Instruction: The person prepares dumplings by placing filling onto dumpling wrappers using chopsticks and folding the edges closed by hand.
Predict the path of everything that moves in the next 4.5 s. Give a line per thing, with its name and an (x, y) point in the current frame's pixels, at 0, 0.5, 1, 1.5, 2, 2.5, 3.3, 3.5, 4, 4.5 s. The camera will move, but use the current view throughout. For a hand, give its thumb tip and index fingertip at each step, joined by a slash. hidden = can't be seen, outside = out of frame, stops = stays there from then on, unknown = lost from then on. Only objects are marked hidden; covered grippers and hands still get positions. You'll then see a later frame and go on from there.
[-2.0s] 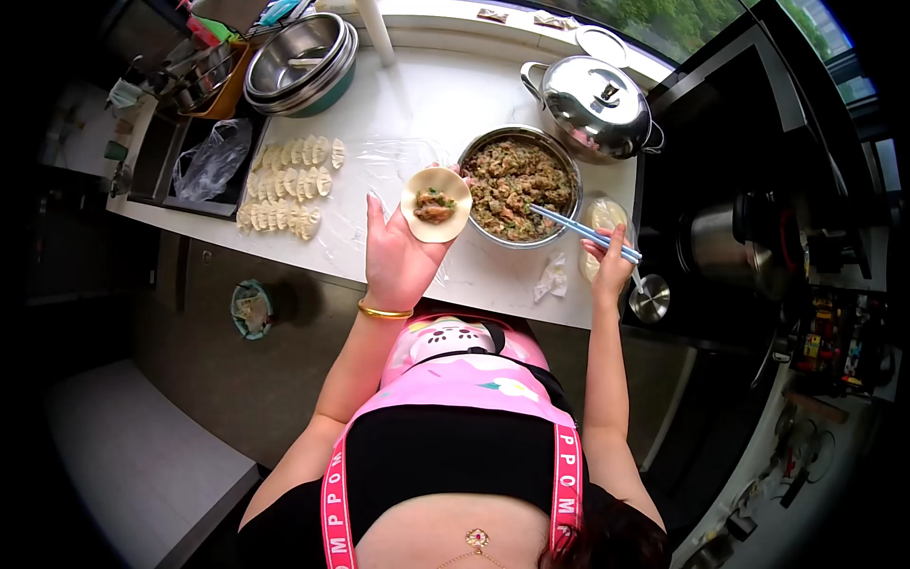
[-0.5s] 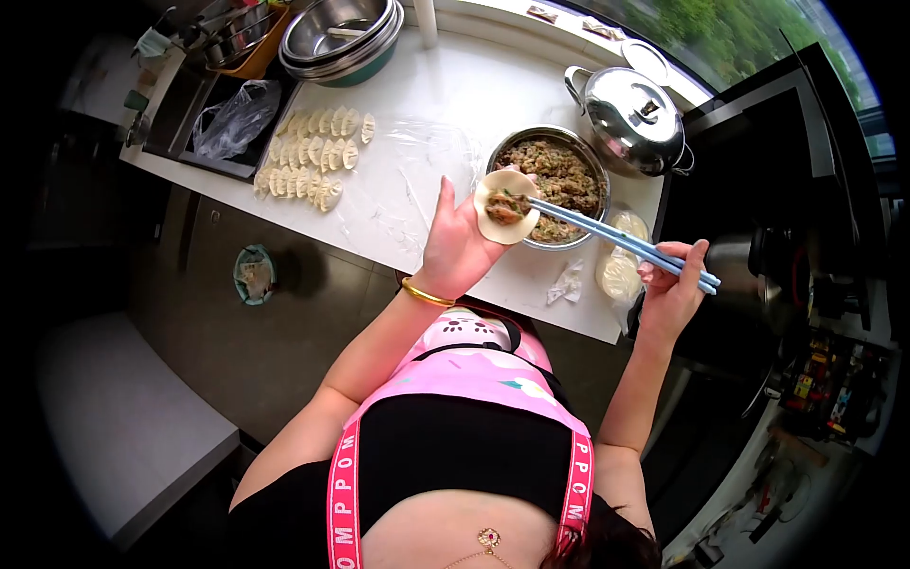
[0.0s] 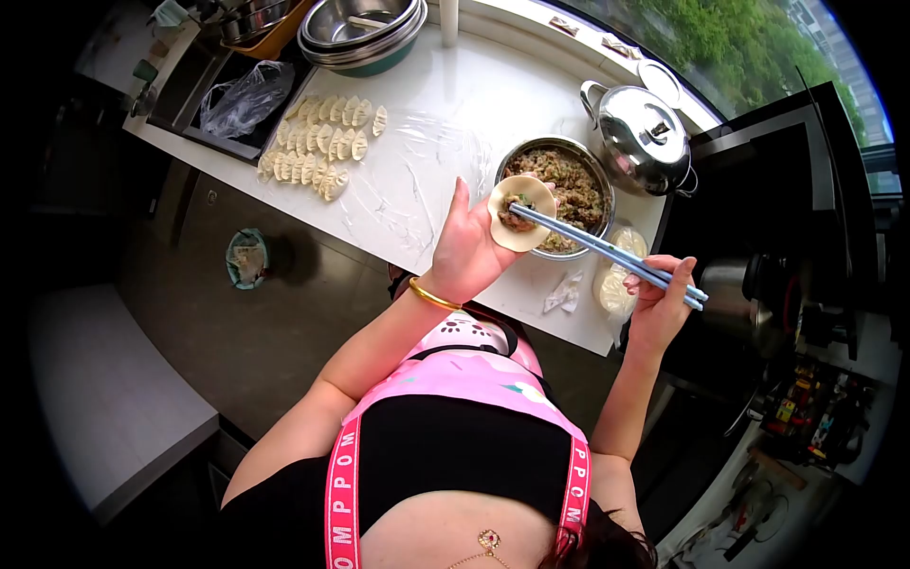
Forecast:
dumpling wrapper with filling: (517, 210) (514, 206) (528, 211) (531, 214) (536, 214) (539, 212) (539, 218) (537, 219) (534, 229) (524, 227)
pair of light blue chopsticks: (609, 252) (634, 271) (612, 262) stops
right hand: (697, 265)/(654, 264) (674, 267)/(648, 270) (569, 278)/(577, 266) (533, 259)/(534, 252) (534, 254)/(533, 246) (552, 219)/(562, 220) (553, 228)/(580, 219) (551, 233)/(569, 230) (586, 287)/(578, 286) (608, 273)/(616, 266)

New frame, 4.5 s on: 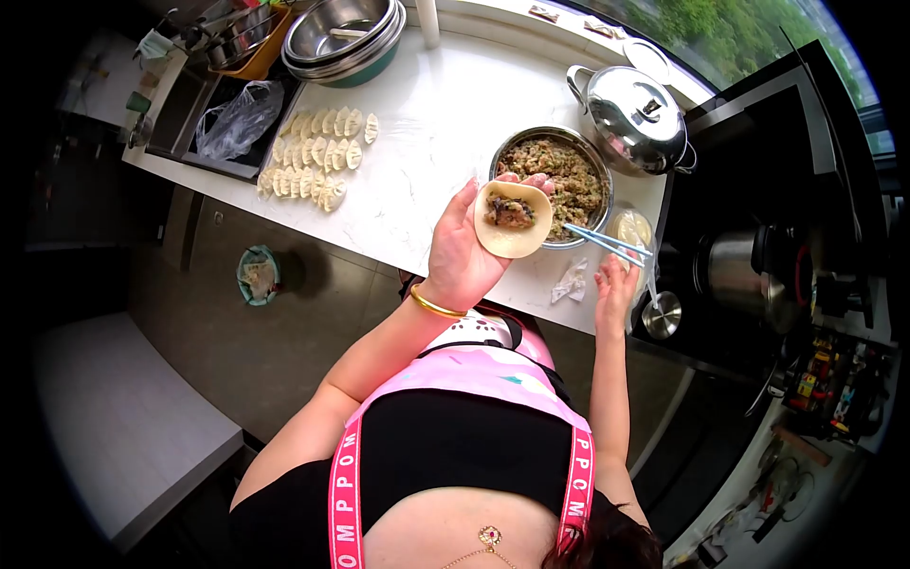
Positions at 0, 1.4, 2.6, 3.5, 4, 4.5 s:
dumpling wrapper with filling: (512, 218) (525, 227) (517, 205) (523, 208) stops
pair of light blue chopsticks: (607, 243) (614, 233) (619, 274) (619, 238) stops
left hand: (471, 178)/(517, 174) (468, 174)/(547, 180) (446, 162)/(531, 157) unknown
right hand: (611, 257)/(620, 249) (705, 259)/(669, 251) (708, 283)/(676, 282) (569, 274)/(583, 261) (536, 258)/(534, 257) (559, 207)/(569, 204)

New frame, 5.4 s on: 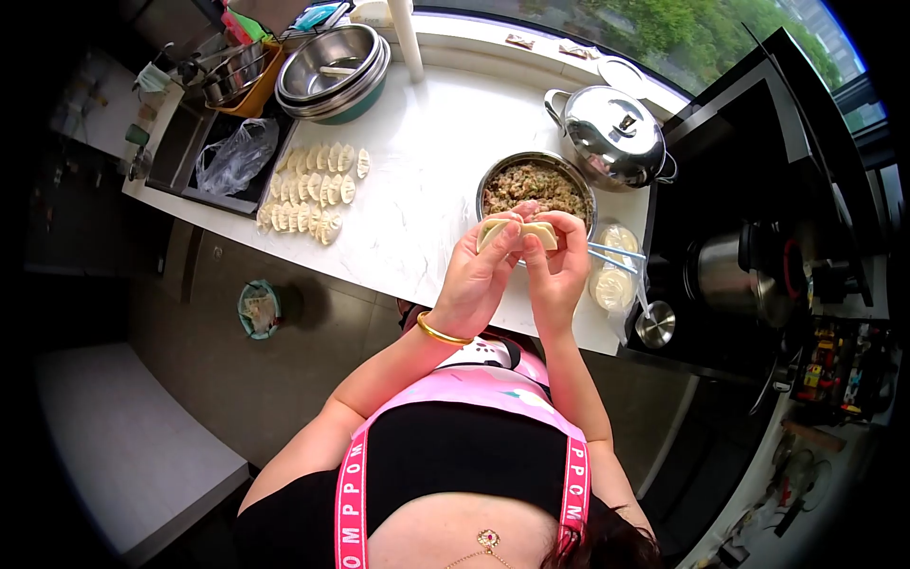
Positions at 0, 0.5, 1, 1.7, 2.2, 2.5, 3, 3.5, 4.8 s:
dumpling wrapper with filling: (518, 233) (524, 235) (533, 235) (533, 242) (535, 243) (532, 247) (538, 248) stops
left hand: (507, 225)/(520, 217) (516, 231)/(522, 218) (515, 230)/(512, 222) (518, 232)/(515, 229) (515, 233)/(515, 224) (513, 241)/(514, 229) (522, 240)/(521, 230) (525, 246)/(525, 230) (534, 255)/(528, 234)
right hand: (523, 238)/(541, 219) (531, 230)/(531, 226) (535, 230)/(537, 227) (538, 235)/(540, 232) (537, 243)/(540, 231) (532, 245)/(537, 235) (529, 249)/(541, 237) (542, 245)/(545, 238) (577, 235)/(564, 227)

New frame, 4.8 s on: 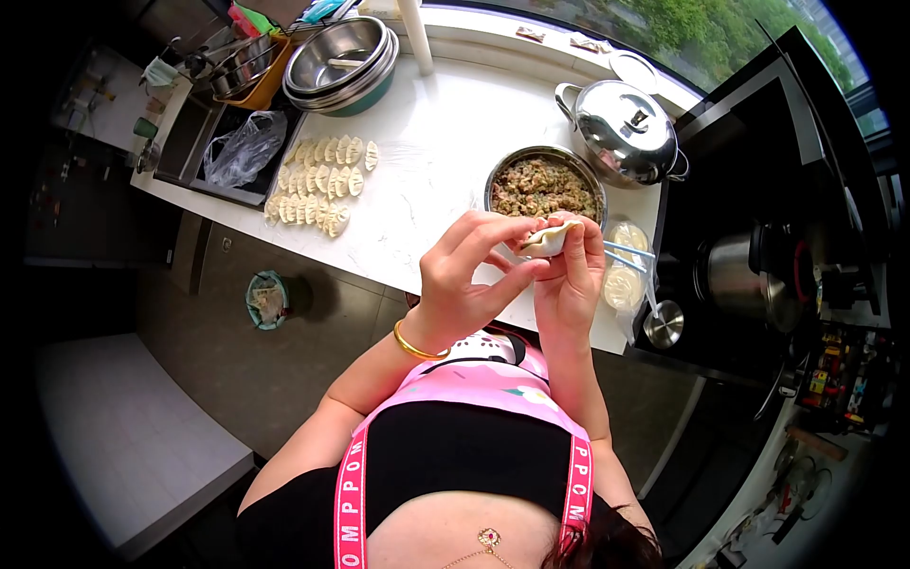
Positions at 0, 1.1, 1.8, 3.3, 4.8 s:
left hand: (539, 253)/(534, 232) (535, 249)/(521, 223) (524, 236)/(485, 190) (530, 246)/(477, 183) (532, 253)/(463, 180)
right hand: (585, 233)/(571, 224) (587, 225)/(573, 217) (587, 224)/(573, 216) (577, 241)/(568, 234) (551, 253)/(548, 243)

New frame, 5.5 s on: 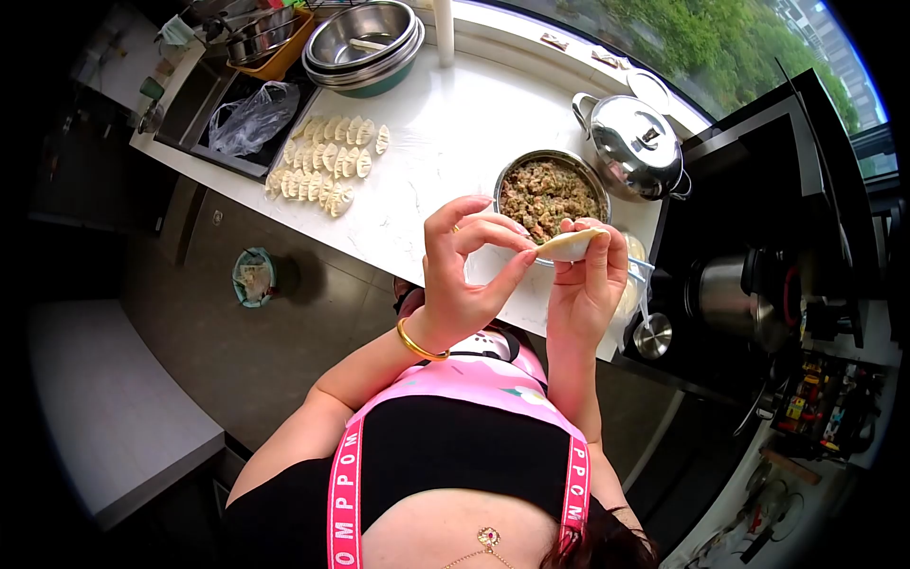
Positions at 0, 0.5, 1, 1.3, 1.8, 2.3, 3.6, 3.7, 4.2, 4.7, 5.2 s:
dumpling wrapper with filling: (570, 245) (569, 240) (566, 239) (561, 240) (556, 242) (541, 239) (537, 245) (538, 245) (538, 243) (530, 241) (523, 238)
left hand: (532, 256)/(488, 198) (537, 248)/(483, 188) (536, 242)/(486, 183) (535, 243)/(484, 178) (540, 237)/(538, 226) (542, 239)/(540, 220) (523, 239)/(525, 227) (525, 239)/(526, 228) (523, 234)/(525, 226) (513, 230)/(517, 227) (498, 222)/(503, 219)
right hand: (609, 243)/(595, 230) (610, 239)/(595, 226) (604, 237)/(591, 226) (588, 238)/(582, 229) (558, 240)/(563, 230) (551, 235)/(554, 229) (541, 252)/(555, 241) (545, 250)/(555, 243) (544, 248)/(561, 236) (548, 245)/(563, 245) (540, 257)/(564, 245)

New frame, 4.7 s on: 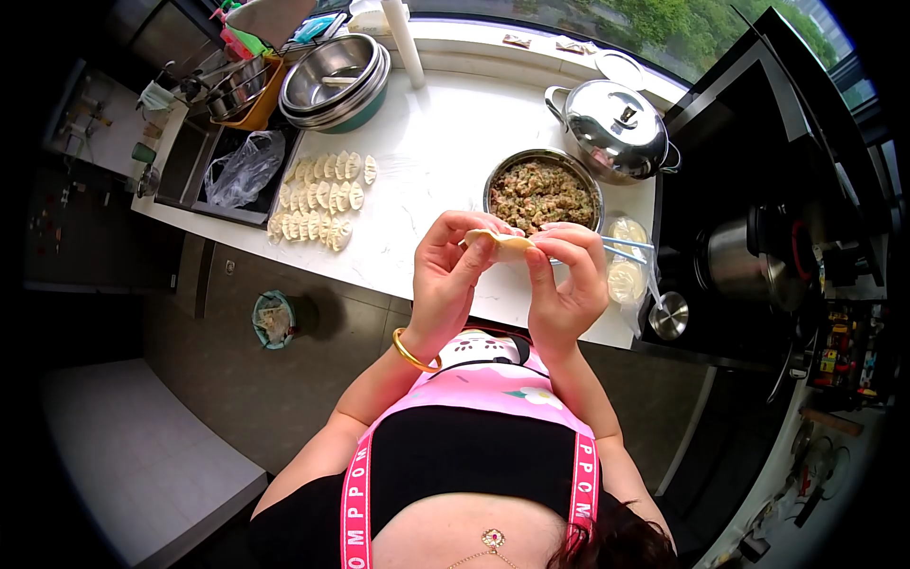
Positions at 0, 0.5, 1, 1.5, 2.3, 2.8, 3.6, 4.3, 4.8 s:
right hand: (521, 247)/(535, 244) (514, 260)/(536, 243) (527, 258)/(538, 255) (523, 256)/(540, 252) (529, 241)/(535, 235) (505, 242)/(517, 237) (499, 236)/(504, 230) (505, 234)/(515, 216) (490, 238)/(500, 219)

